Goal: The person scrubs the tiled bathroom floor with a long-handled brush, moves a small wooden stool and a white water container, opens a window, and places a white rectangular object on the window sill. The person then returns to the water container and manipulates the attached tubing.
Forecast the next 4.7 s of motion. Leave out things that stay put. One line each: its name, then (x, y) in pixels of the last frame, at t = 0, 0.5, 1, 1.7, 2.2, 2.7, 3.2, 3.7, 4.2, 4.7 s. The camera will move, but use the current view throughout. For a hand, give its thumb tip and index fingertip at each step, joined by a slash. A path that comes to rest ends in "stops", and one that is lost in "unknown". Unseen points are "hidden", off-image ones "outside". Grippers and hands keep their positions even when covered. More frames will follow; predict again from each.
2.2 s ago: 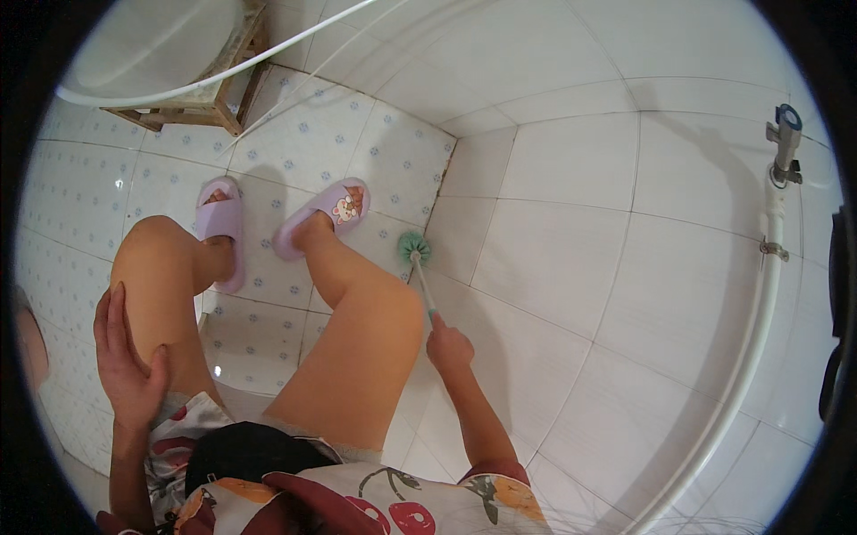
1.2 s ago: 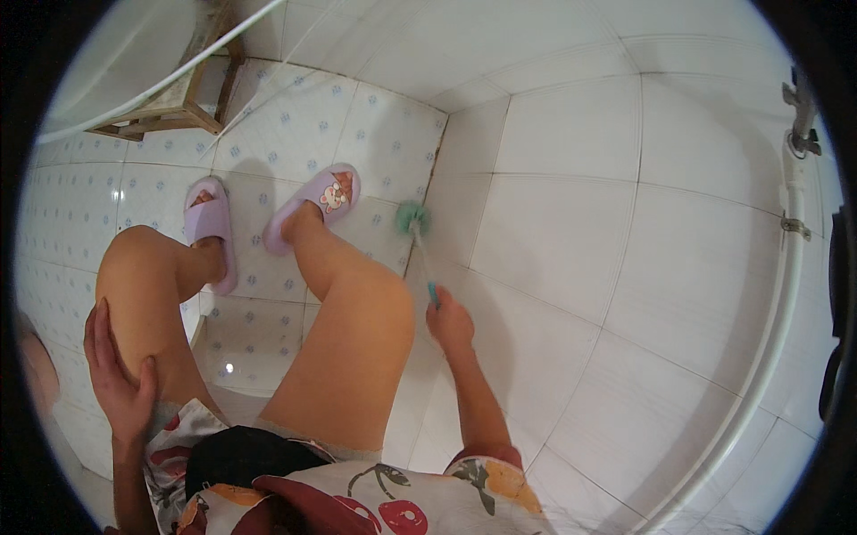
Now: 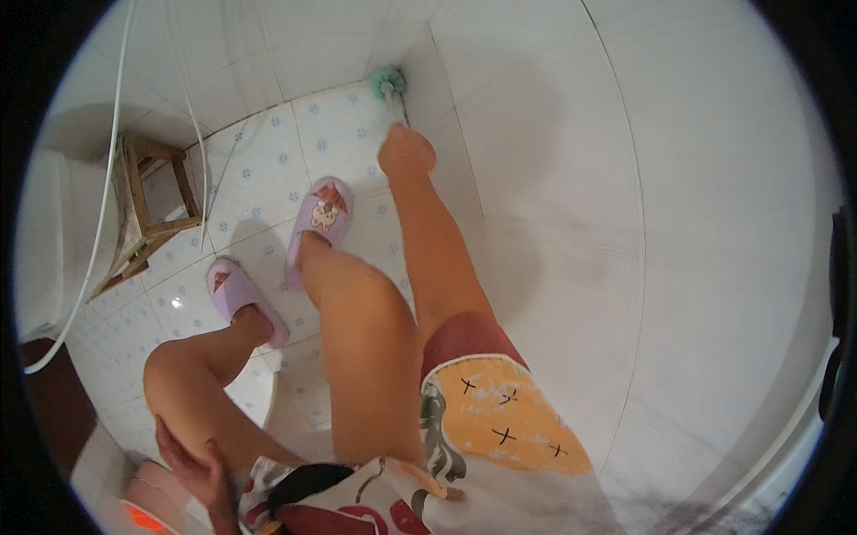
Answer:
long-handled green scrub brush: (394, 111) (434, 258) (392, 129) (371, 120) (399, 252) (366, 132) (434, 269) (403, 154) (412, 181) (419, 236)
right hand: (391, 149)/(393, 134) (455, 327)/(458, 302) (398, 180)/(404, 160) (386, 160)/(388, 138) (449, 332)/(448, 305) (395, 185)/(397, 162) (456, 332)/(462, 306) (423, 205)/(429, 180) (435, 239)/(441, 216) (445, 300)/(449, 272)

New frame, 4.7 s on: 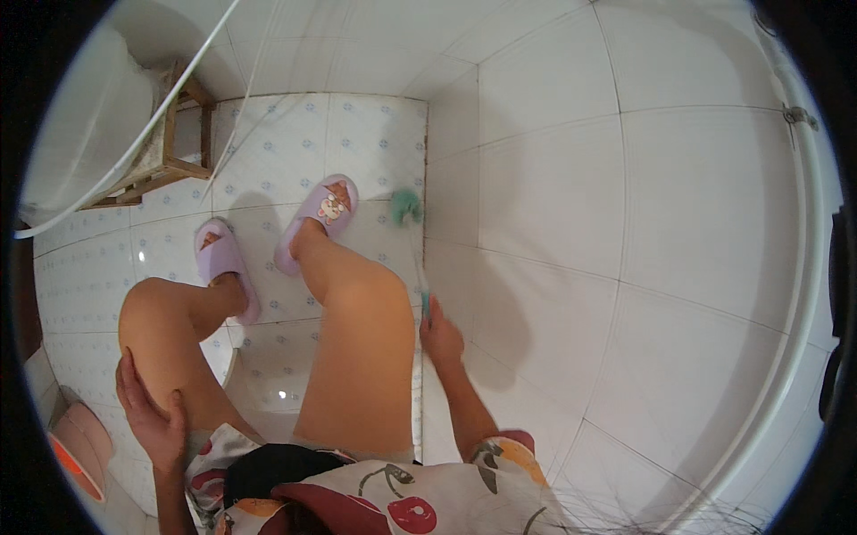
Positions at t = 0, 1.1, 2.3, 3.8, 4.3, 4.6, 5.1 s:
long-handled green scrub brush: (416, 257) (423, 326) (405, 157) (408, 355) (425, 148) (404, 315) (428, 143)
right hand: (425, 321)/(434, 297) (429, 386)/(439, 361) (405, 212)/(416, 191) (414, 401)/(424, 377) (426, 199)/(435, 183) (410, 377)/(421, 352) (418, 199)/(432, 180)

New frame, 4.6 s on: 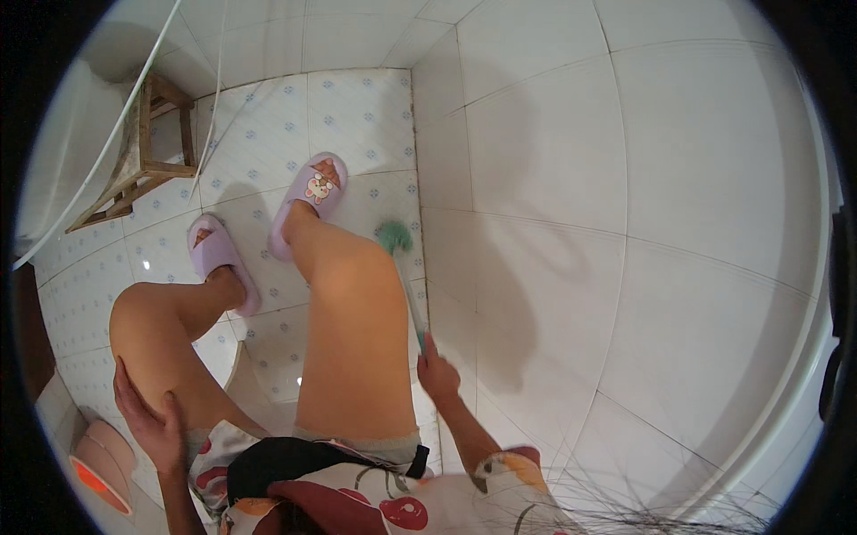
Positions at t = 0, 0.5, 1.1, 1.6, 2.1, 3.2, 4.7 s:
long-handled green scrub brush: (408, 290) (417, 109) (422, 239) (408, 151) (420, 218) (400, 175) (424, 274)
right hand: (420, 354)/(429, 327) (411, 167)/(425, 147) (430, 300)/(442, 275) (409, 218)/(422, 191) (425, 282)/(437, 256) (397, 238)/(408, 215) (428, 332)/(443, 311)

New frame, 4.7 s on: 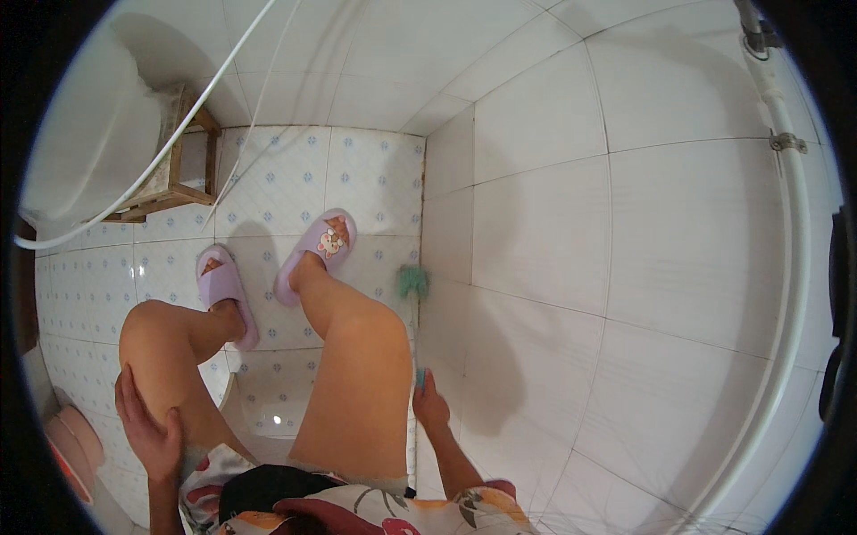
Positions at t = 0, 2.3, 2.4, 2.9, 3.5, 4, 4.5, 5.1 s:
left hand: (166, 413)/(125, 368) (164, 352)/(170, 317) (166, 372)/(160, 336) (178, 406)/(167, 387) (181, 399)/(162, 373) (178, 398)/(150, 370) (170, 395)/(138, 370) (136, 377)/(132, 337)
right hand: (415, 386)/(431, 367) (382, 334)/(381, 318) (353, 326)/(354, 310) (250, 328)/(251, 312) (255, 332)/(258, 315) (364, 320)/(367, 306) (358, 315)/(362, 302) (401, 341)/(404, 332)

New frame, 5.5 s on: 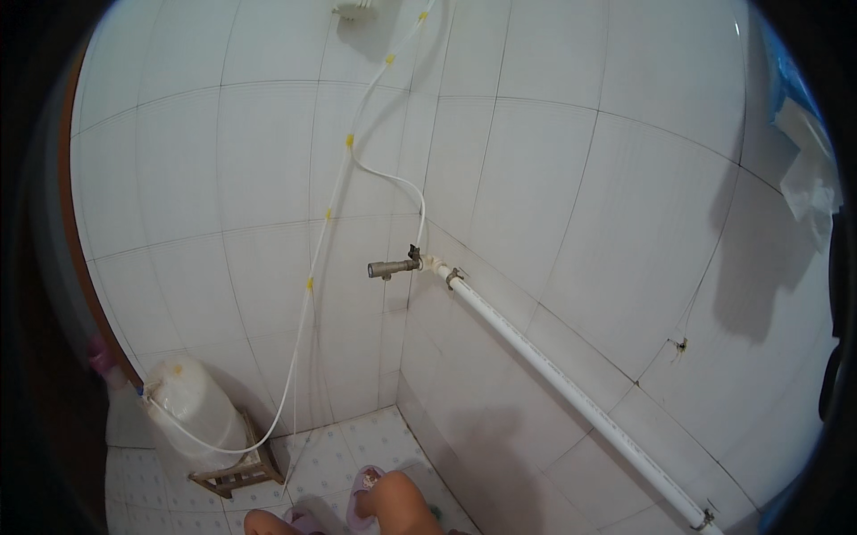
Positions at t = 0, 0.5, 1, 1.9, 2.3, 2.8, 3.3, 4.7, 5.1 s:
long-handled green scrub brush: (434, 512) (438, 519) (442, 526) outside outside (470, 528) outside (429, 470) outside
right hand: (439, 516)/(441, 515) outside outside outside outside outside outside (444, 487)/(442, 486) outside

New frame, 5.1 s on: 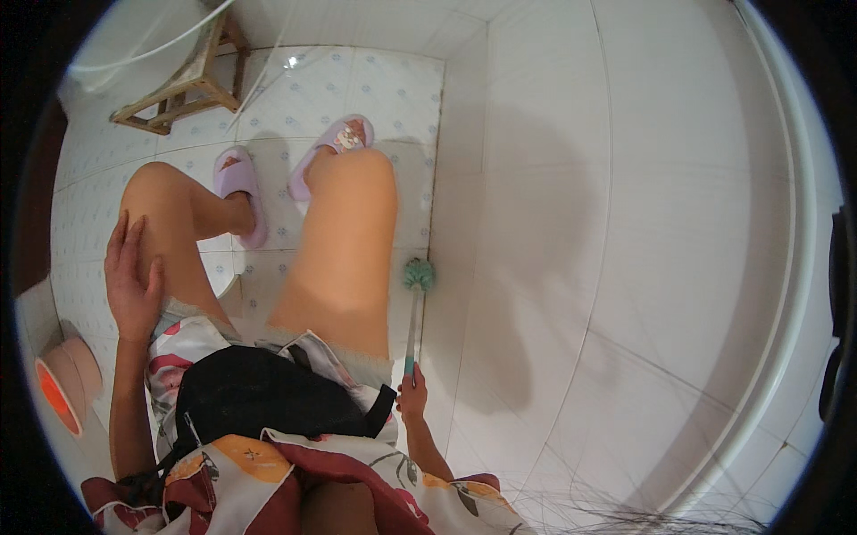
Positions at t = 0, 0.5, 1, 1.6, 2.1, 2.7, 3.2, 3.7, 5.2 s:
long-handled green scrub brush: (414, 326) (438, 155) (422, 276) (441, 206) (419, 281) (404, 346) (432, 175) (411, 326) (429, 95)
left hand: (149, 262)/(139, 218) (151, 272)/(137, 227) (151, 266)/(139, 221) (156, 264)/(146, 217) (145, 257)/(136, 217) (143, 247)/(131, 210) (140, 251)/(128, 215) (143, 249)/(135, 208) (149, 274)/(132, 234)
right hand: (406, 371)/(413, 360) (438, 186)/(436, 180) (415, 322)/(423, 311) (439, 255)/(444, 247) (409, 336)/(413, 330) (398, 395)/(395, 398) (419, 210)/(410, 224) (404, 373)/(394, 380) (414, 125)/(412, 140)

